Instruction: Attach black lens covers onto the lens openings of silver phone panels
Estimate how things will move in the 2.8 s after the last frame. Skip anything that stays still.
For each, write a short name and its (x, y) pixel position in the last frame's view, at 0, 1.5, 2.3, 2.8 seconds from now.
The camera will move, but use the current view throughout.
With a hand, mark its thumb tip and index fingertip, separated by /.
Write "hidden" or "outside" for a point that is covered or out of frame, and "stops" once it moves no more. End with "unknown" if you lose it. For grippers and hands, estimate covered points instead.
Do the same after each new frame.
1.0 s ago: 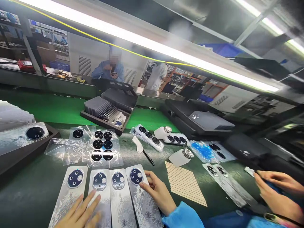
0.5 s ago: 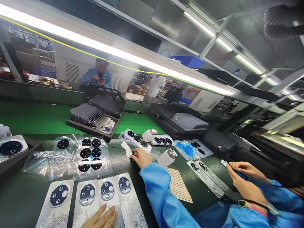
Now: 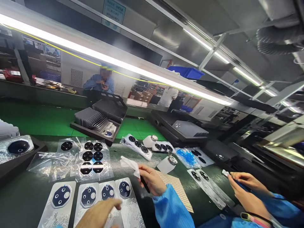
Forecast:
white wiping cloth: (131, 165) (116, 187) (122, 204) (131, 222)
black pen-like tool: (144, 184) (121, 205) hidden hidden
left hand: (117, 216)/(119, 193) (122, 181)/(114, 189) (124, 201)/(123, 201) (136, 220)/outside
right hand: (136, 170)/(134, 171) (121, 202)/(113, 186) (128, 209)/(122, 210) (134, 224)/(122, 196)

